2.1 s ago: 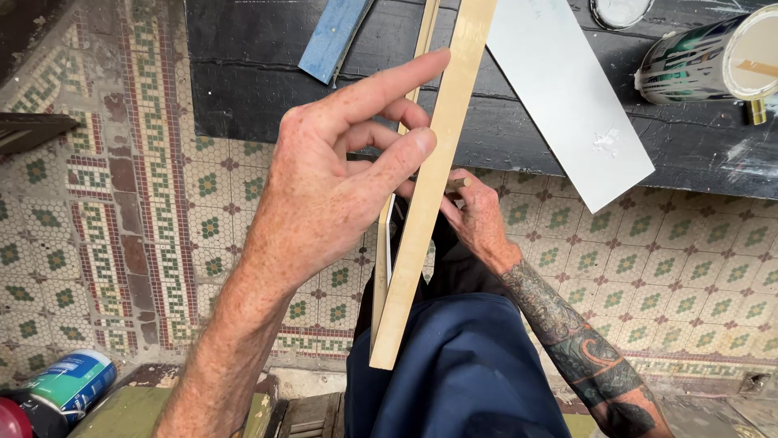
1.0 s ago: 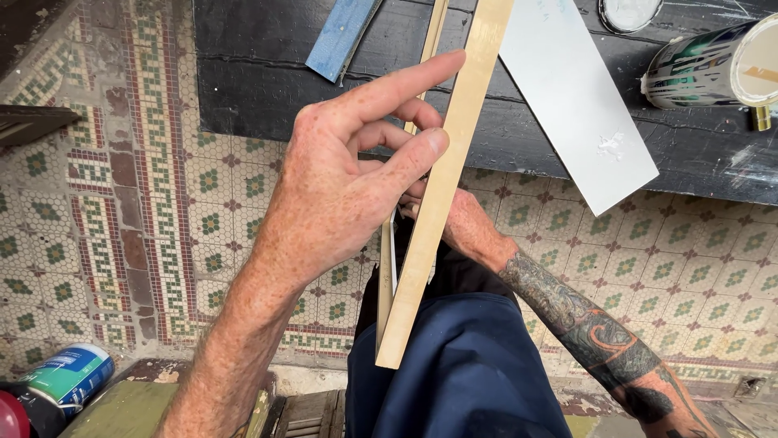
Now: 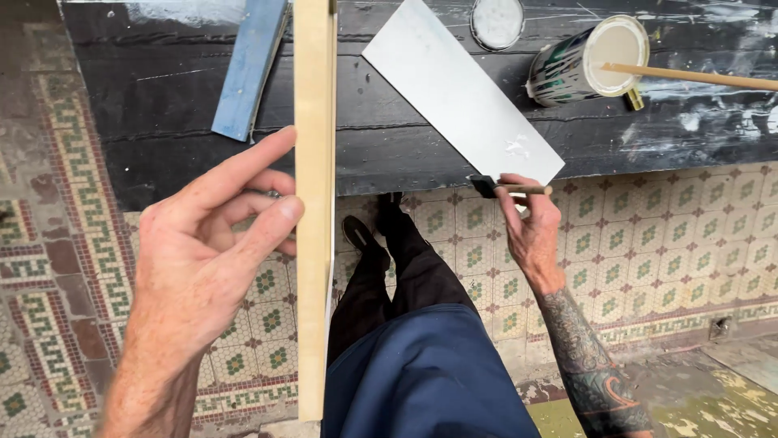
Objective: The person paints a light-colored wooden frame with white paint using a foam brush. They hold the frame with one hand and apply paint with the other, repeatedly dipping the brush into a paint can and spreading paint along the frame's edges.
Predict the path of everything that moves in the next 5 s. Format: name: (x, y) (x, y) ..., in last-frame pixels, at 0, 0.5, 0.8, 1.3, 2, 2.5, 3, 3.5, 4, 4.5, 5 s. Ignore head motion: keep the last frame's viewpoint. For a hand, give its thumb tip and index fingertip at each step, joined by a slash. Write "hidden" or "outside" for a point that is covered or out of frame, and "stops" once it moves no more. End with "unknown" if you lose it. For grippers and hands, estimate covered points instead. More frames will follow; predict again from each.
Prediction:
light wooden frame: (315, 195) (313, 174) (306, 173) (309, 195) (307, 206) (312, 205) (314, 203) (317, 203) (319, 197) (319, 195) (315, 200)
foam brush with wooden handle: (504, 186) (558, 154) (568, 151) (462, 160) (381, 158) (382, 172) (383, 173) (384, 173) (378, 147) hidden hidden
left hand: (298, 210)/(289, 136) (303, 225)/(282, 150) (298, 230)/(277, 155) (292, 224)/(278, 154) (293, 216)/(287, 152) (298, 217)/(292, 150) stops
right hand: (500, 192)/(504, 178) (554, 155)/(557, 151) (564, 151)/(565, 150) (462, 159)/(461, 151) (360, 182)/(359, 170) (362, 196)/(363, 185) (360, 213)/(360, 209) (359, 198)/(359, 184) (358, 167)/(359, 156) (347, 204)/(352, 204) (350, 194)/(351, 191)

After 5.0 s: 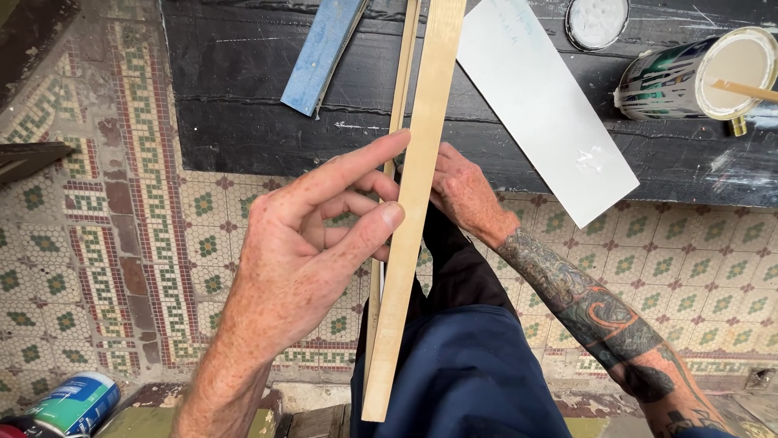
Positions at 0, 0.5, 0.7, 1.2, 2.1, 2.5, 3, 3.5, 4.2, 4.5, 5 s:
light wooden frame: (413, 197) (413, 196) (410, 194) (407, 194) (405, 194) (412, 187) (390, 144) (397, 151) (445, 160) (440, 152) (444, 146)
foam brush with wooden handle: hidden hidden hidden hidden hidden hidden (658, 169) (654, 162) (528, 156) (455, 108) (450, 110)
left hand: (397, 216)/(399, 139) (395, 211)/(401, 137) (391, 211)/(397, 135) (391, 211)/(394, 135) (386, 211)/(389, 136) (397, 215)/(398, 138) (371, 223)/(358, 142) (381, 229)/(371, 147) (424, 224)/(425, 154) (417, 221)/(418, 159) (416, 222)/(421, 159)
right hand: (412, 182)/(413, 179) (414, 165)/(414, 157) (408, 195)/(402, 187) (411, 186)/(412, 182) (397, 230)/(392, 205) (402, 200)/(393, 186) (652, 170)/(652, 167) (646, 162)/(646, 160) (526, 155)/(526, 152) (437, 121)/(441, 117) (431, 126)/(439, 125)

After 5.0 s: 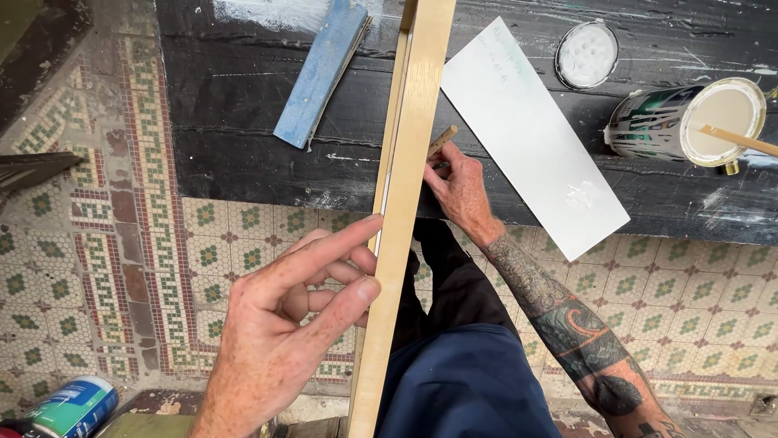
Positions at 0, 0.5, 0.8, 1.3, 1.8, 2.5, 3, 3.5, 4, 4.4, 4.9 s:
light wooden frame: (402, 213) (400, 211) (396, 215) (393, 213) (399, 205) (405, 199) (404, 183) (403, 188) (396, 201) stops
foam brush with wooden handle: (435, 146) (436, 146) (392, 176) hidden hidden (396, 137) (389, 162) (395, 147) (397, 129) (399, 113) (445, 103)
right hand: (416, 162)/(425, 160) (411, 165)/(412, 151) (410, 200)/(404, 190) (407, 225)/(397, 211) (396, 230)/(382, 217) (398, 149)/(393, 140) (395, 175)/(388, 165) (408, 154)/(402, 142) (409, 151)/(418, 151) (408, 130)/(404, 108) (424, 113)/(429, 105)

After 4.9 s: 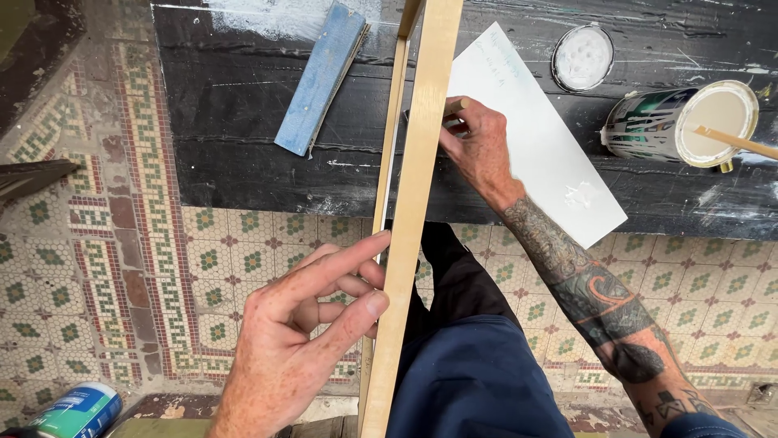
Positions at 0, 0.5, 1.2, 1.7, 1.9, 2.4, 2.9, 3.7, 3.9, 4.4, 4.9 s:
light wooden frame: (410, 213) (411, 215) (411, 213) (408, 215) (408, 211) (404, 211) (375, 182) (389, 192) (394, 191) (422, 175) (427, 149)
foam brush with wooden handle: (446, 111) (439, 124) (436, 134) (404, 99) (396, 161) (475, 127) (636, 228) (666, 212) (641, 222) (468, 78) (458, 68)
left hand: (380, 301)/(389, 240) (383, 301)/(389, 239) (383, 300)/(389, 240) (380, 304)/(386, 244) (380, 304)/(386, 243) (378, 305)/(380, 241) (364, 292)/(347, 220) (373, 299)/(362, 221) (380, 303)/(368, 225) (394, 309)/(394, 252) (391, 303)/(391, 249)
right hand: (425, 120)/(430, 113) (412, 133)/(419, 123) (421, 131)/(413, 111) (418, 103)/(406, 98) (409, 175)/(396, 164) (461, 136)/(469, 121) (628, 228)/(630, 224) (666, 210)/(666, 204) (656, 220)/(645, 215) (444, 92)/(455, 81) (438, 90)/(443, 79)

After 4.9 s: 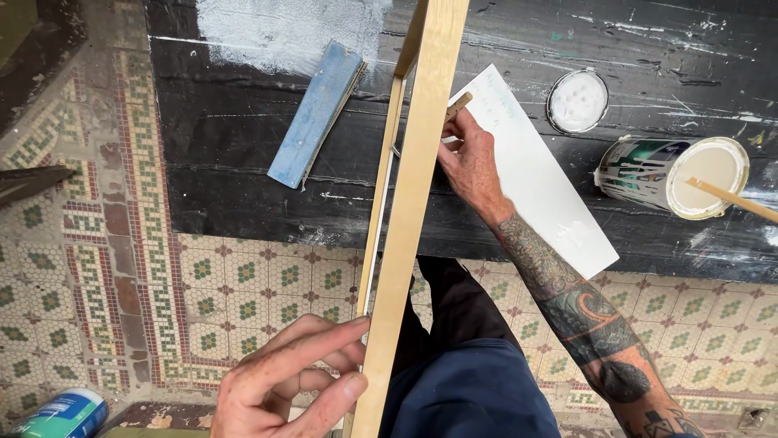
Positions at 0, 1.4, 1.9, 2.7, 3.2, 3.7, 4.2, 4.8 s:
light wooden frame: (407, 219) (400, 232) (395, 238) (389, 248) stops
foam brush with wooden handle: (449, 113) (406, 137) (397, 173) (402, 138) (396, 158) (403, 122) (401, 129) (397, 134)
left hand: (364, 382)/(366, 323) (354, 381)/(360, 326) (352, 384)/(358, 327) (344, 384)/(354, 324) (345, 387)/(352, 323) stops
right hand: (428, 133)/(433, 123) (422, 163)/(419, 159) (416, 205)/(404, 193) (416, 161)/(403, 149) (411, 186)/(395, 174) (414, 136)/(413, 119) (416, 135)/(416, 123) (402, 136)/(406, 121)

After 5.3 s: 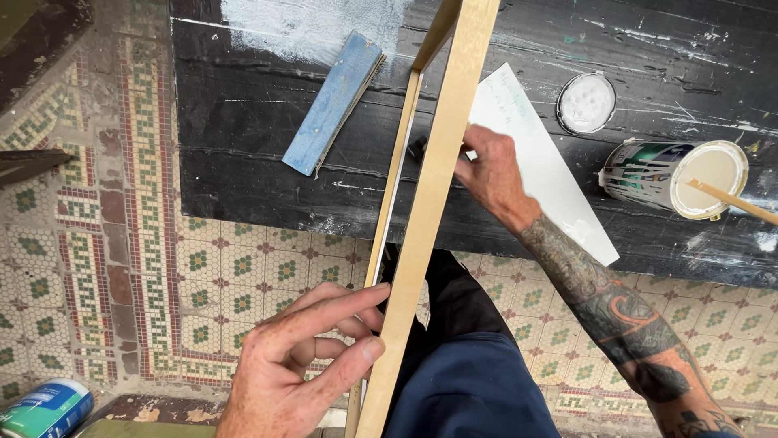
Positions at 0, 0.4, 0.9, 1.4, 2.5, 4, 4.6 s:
foam brush with wooden handle: (421, 148) (419, 136) (420, 133) (405, 191) (412, 166) (405, 180) (408, 157)
right hand: (428, 156)/(435, 129) (428, 136)/(423, 127) (424, 132)/(429, 123) (414, 211)/(403, 199) (421, 169)/(416, 159) (415, 184)/(410, 172) (420, 183)/(412, 167)

